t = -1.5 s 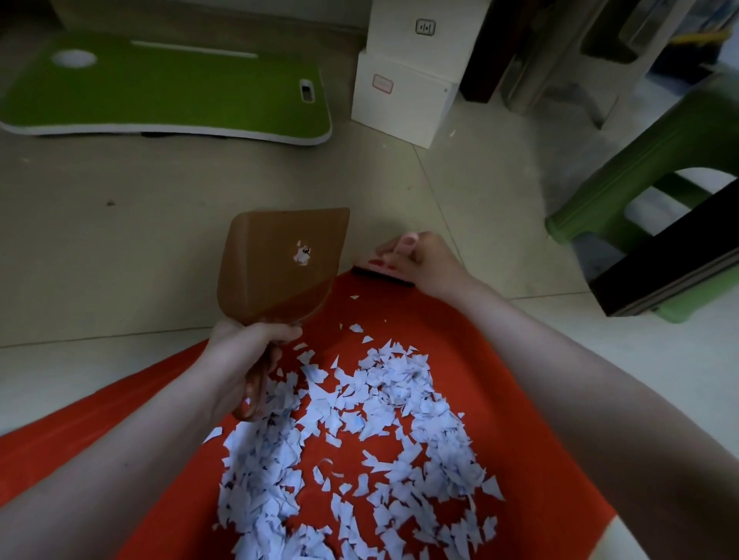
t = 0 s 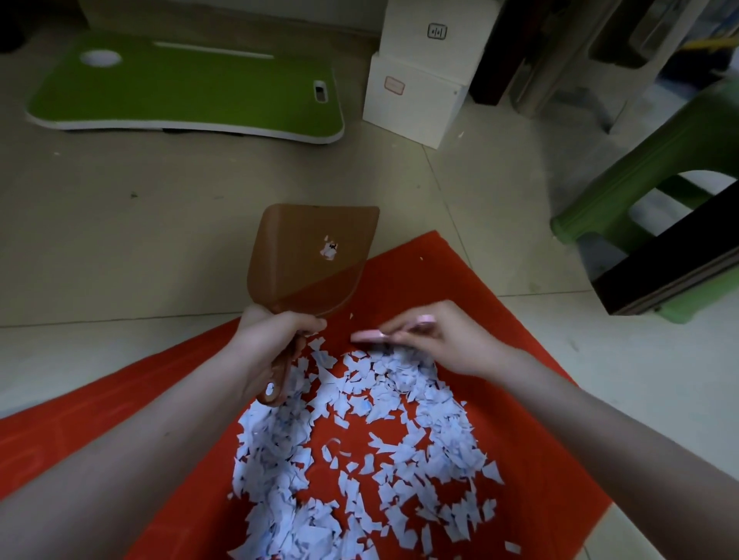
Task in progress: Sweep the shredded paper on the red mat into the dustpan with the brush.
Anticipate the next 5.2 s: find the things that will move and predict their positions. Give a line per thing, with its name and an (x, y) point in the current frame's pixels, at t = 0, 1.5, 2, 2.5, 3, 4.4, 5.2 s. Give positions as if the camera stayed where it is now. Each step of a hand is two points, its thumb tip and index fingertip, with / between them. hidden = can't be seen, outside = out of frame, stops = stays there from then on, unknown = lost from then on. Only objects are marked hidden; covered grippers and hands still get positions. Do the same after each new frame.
brown translucent dustpan: (312, 260) (320, 253) (328, 261) (333, 256) (333, 262) (322, 256) (284, 277)
small pink hand brush: (387, 335) (434, 233) (452, 261) (454, 280) (456, 281) (467, 323) (450, 396)
left hand: (327, 325)/(312, 326) (341, 312)/(326, 317) (348, 317)/(335, 325) (354, 313)/(342, 323) (351, 319)/(338, 327) (341, 316)/(325, 323) (300, 349)/(283, 342)
right hand: (392, 337)/(378, 330) (434, 250)/(441, 246) (424, 255)/(431, 249) (432, 252)/(437, 251) (425, 257)/(430, 253) (397, 310)/(405, 316) (371, 348)/(362, 368)

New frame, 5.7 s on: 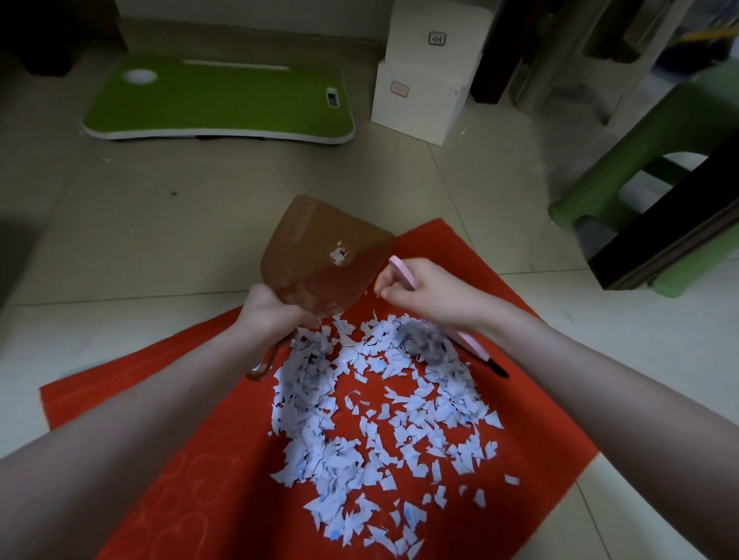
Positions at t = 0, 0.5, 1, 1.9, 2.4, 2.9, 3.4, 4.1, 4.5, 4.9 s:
brown translucent dustpan: (323, 257) (327, 253) (282, 239) (252, 226) (249, 232) (247, 237) (244, 230) (249, 231) (245, 229) (221, 230)
small pink hand brush: (457, 331) (479, 318) (398, 252) (327, 267) (337, 317) (319, 334) (324, 276) (325, 296) (343, 285) (365, 251)
left hand: (323, 322)/(309, 304) (322, 324)/(309, 309) (295, 304)/(277, 300) (270, 290)/(257, 287) (270, 290)/(253, 287) (269, 297)/(244, 298) (264, 292)/(244, 290) (271, 291)/(250, 290) (267, 287)/(249, 286) (247, 287)/(234, 285)
right hand: (381, 291)/(376, 296) (418, 260)/(403, 272) (385, 227)/(401, 244) (332, 270)/(329, 262) (356, 316)/(342, 310) (337, 320)/(321, 325) (343, 275)/(328, 279) (349, 290)/(330, 294) (339, 265)/(340, 270) (315, 259)/(302, 257)

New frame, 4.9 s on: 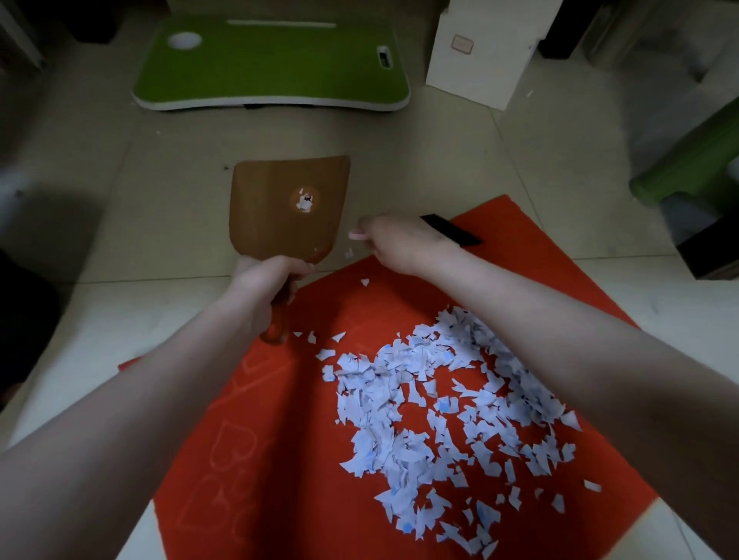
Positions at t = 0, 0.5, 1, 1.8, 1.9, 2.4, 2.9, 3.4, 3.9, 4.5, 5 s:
brown translucent dustpan: (288, 210) (272, 216) (286, 211) (286, 220) (285, 221) (280, 225) (270, 223) (278, 228) (273, 231) (267, 227) (273, 226)
small pink hand brush: (433, 233) (408, 242) (427, 247) (402, 260) (408, 261) (388, 293) (330, 347) (341, 329) (346, 376) (314, 334) (336, 346)
pile of shredded white paper: (441, 413) (441, 413) (441, 413) (441, 413) (441, 413) (441, 413) (438, 425) (451, 435) (444, 437) (444, 426) (444, 426)
left hand: (313, 271)/(301, 270) (303, 274)/(289, 272) (313, 273)/(297, 272) (311, 286)/(294, 285) (311, 286)/(294, 284) (309, 287)/(288, 286) (299, 286)/(278, 284) (304, 291)/(284, 287) (298, 292)/(277, 292) (296, 291)/(274, 290) (301, 290)/(280, 287)
right hand: (379, 241)/(364, 239) (338, 247)/(350, 246) (372, 230)/(379, 242) (377, 246)/(400, 257) (388, 254)/(409, 258) (383, 294)/(374, 293) (336, 344)/(322, 346) (354, 330)/(339, 329) (343, 377)/(337, 376) (329, 309)/(319, 301) (336, 309)/(322, 307)

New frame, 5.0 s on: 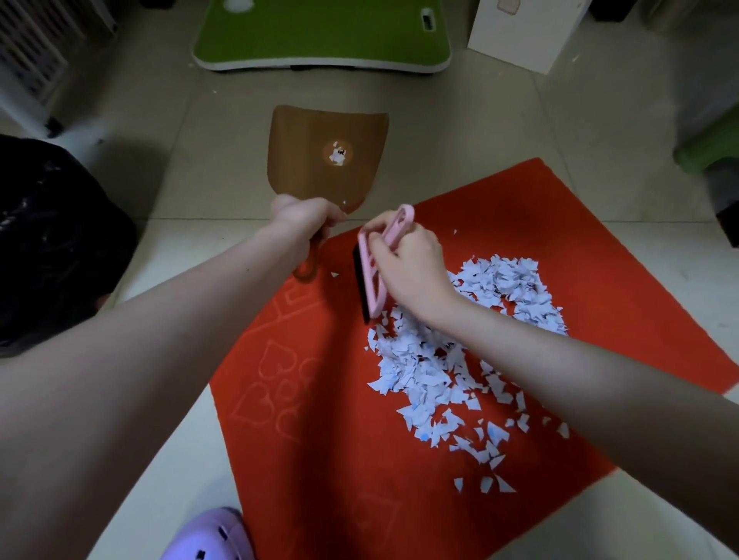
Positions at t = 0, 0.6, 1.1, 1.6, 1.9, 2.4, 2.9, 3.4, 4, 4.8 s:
brown translucent dustpan: (326, 159) (328, 159) (323, 152) (305, 154) (312, 159) (319, 163) (356, 166) (375, 165) (372, 168) (368, 170)
small pink hand brush: (374, 268) (398, 275) (434, 253) (410, 250) (385, 254) (409, 258) (506, 241) (510, 202) (478, 213) (439, 231)
left hand: (345, 221)/(328, 215) (346, 221)/(328, 212) (340, 216)/(321, 207) (324, 214)/(310, 203) (330, 219)/(318, 210) (334, 222)/(319, 212) (365, 226)/(351, 217) (381, 229)/(366, 219) stops
right hand: (376, 234)/(364, 234) (412, 242)/(399, 241) (423, 220)/(413, 242) (367, 274)/(365, 271) (348, 268)/(345, 266) (387, 278)/(394, 275) (438, 239)/(439, 249) (504, 138)/(506, 174) (472, 214)/(488, 220) (444, 234)/(439, 235)

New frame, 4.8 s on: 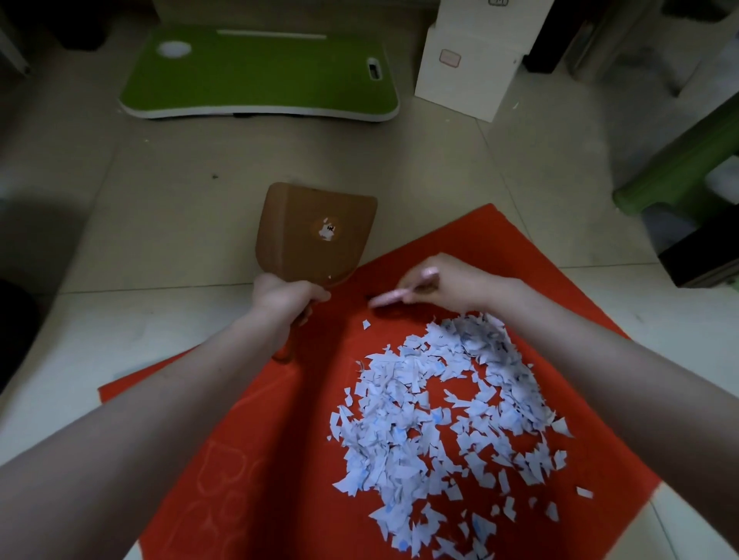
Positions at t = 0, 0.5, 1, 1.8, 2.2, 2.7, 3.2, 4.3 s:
brown translucent dustpan: (314, 236) (315, 234) (318, 234) (326, 237) (333, 240) (335, 238) (347, 237) (333, 245)
small pink hand brush: (397, 296) (392, 261) (421, 280) (449, 262) (430, 277) (430, 276) (428, 282) (448, 281)
left hand: (330, 300)/(314, 292) (331, 298)/(315, 288) (334, 298)/(316, 287) (339, 301)/(323, 291) (345, 306)/(329, 296) (346, 301)/(332, 292) (357, 303)/(341, 293) (346, 308)/(332, 294)
right hand: (402, 299)/(397, 299) (389, 271)/(392, 272) (421, 286)/(417, 285) (443, 262)/(445, 260) (424, 281)/(437, 286) (426, 281)/(439, 278) (429, 286)/(437, 282) (444, 300)/(438, 296)

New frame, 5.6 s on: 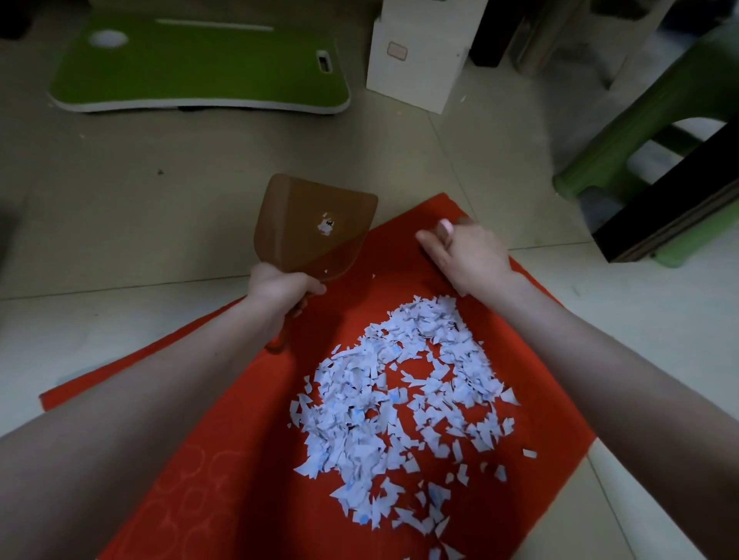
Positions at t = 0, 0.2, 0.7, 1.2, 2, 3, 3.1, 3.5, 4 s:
brown translucent dustpan: (313, 229) (324, 233) (342, 237) (364, 241) (393, 248) (417, 261) (421, 263) stops
small pink hand brush: (442, 251) (469, 257) (414, 334) (487, 327) (504, 369) (516, 438) (527, 422) (549, 437) (535, 413)
pile of shredded white paper: (393, 398) (393, 398) (397, 409) (395, 405) (394, 420) stops
left hand: (325, 293)/(308, 282) (333, 298)/(315, 290) (348, 300)/(330, 293) (366, 306)/(351, 299) (391, 313)/(377, 306) (410, 325)/(397, 315) (414, 326)/(398, 314) stops
right hand: (420, 231)/(445, 252) (452, 247)/(457, 253) (412, 343)/(403, 336) (484, 327)/(489, 347) (513, 356)/(500, 369) (522, 427)/(507, 426) (539, 411)/(526, 402) (551, 416)/(538, 426) (536, 400)/(530, 413)

